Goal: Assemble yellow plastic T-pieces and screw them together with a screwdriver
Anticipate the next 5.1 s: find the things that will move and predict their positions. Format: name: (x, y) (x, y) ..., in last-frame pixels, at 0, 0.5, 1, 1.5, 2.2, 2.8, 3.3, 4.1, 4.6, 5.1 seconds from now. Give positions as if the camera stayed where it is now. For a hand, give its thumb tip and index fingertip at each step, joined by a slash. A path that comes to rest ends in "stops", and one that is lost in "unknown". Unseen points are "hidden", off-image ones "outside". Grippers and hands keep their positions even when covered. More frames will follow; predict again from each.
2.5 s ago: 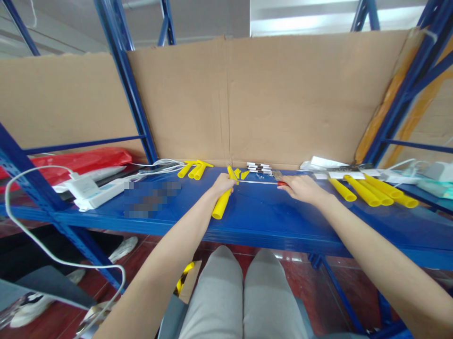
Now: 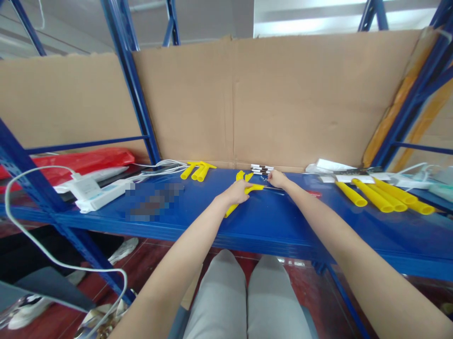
yellow plastic T-piece: (239, 198) (239, 199) (239, 198) (253, 189) (255, 185) (257, 186) (258, 183) (243, 199) stops
left hand: (246, 195)/(255, 186) (247, 195)/(256, 186) (246, 195)/(255, 186) (248, 194)/(261, 190) (249, 191)/(260, 187) (251, 191)/(262, 186) (252, 189)/(266, 182) (252, 188)/(251, 179) (254, 191)/(257, 182) (255, 191)/(258, 183)
right hand: (269, 180)/(266, 181) (266, 180)/(264, 180) (268, 181)/(268, 183) (259, 178)/(261, 181) (262, 187)/(263, 180) (264, 187)/(262, 179) (265, 183)/(264, 180) (278, 179)/(274, 177) (275, 178)/(273, 181) (270, 177)/(268, 179)

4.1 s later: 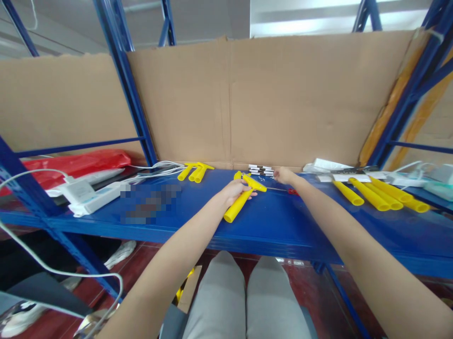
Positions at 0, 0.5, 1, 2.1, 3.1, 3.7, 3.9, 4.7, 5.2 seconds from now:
left hand: (250, 188)/(249, 179) (252, 191)/(255, 183) (253, 192)/(256, 183) (254, 194)/(260, 187) (258, 193)/(259, 186) (261, 192)/(262, 186) (260, 192)/(262, 188) (261, 191)/(259, 184) (260, 191)/(258, 184)
right hand: (276, 179)/(272, 177) (273, 179)/(271, 181) (268, 177)/(266, 179) (248, 183)/(255, 184) (249, 183)/(257, 185) (254, 181)/(258, 183) (256, 183)/(259, 183) (254, 184)/(258, 182) (253, 181)/(257, 181)

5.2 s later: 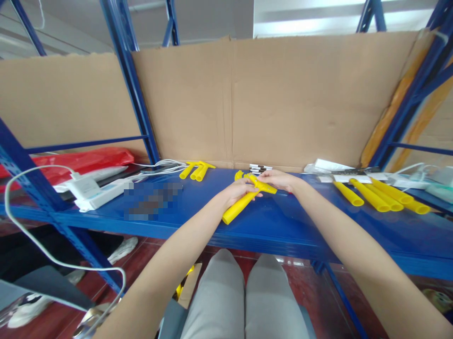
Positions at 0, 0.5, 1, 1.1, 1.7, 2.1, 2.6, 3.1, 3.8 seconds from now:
yellow plastic T-piece: (243, 202) (242, 201) (238, 195) (237, 194) (228, 195) (229, 199) stops
red-handled screwdriver: (306, 193) (306, 193) (287, 190) (286, 190) (291, 182) (286, 179) (281, 181) stops
left hand: (260, 190)/(259, 183) (257, 190)/(255, 182) (251, 182)/(248, 175) (249, 181)/(246, 173) (242, 182)/(238, 174) (242, 188)/(242, 181) stops
right hand: (253, 180)/(258, 180) (295, 151)/(293, 147) (287, 189)/(294, 191) (285, 191)/(295, 193) (291, 186)/(299, 185) (284, 184)/(293, 182) stops

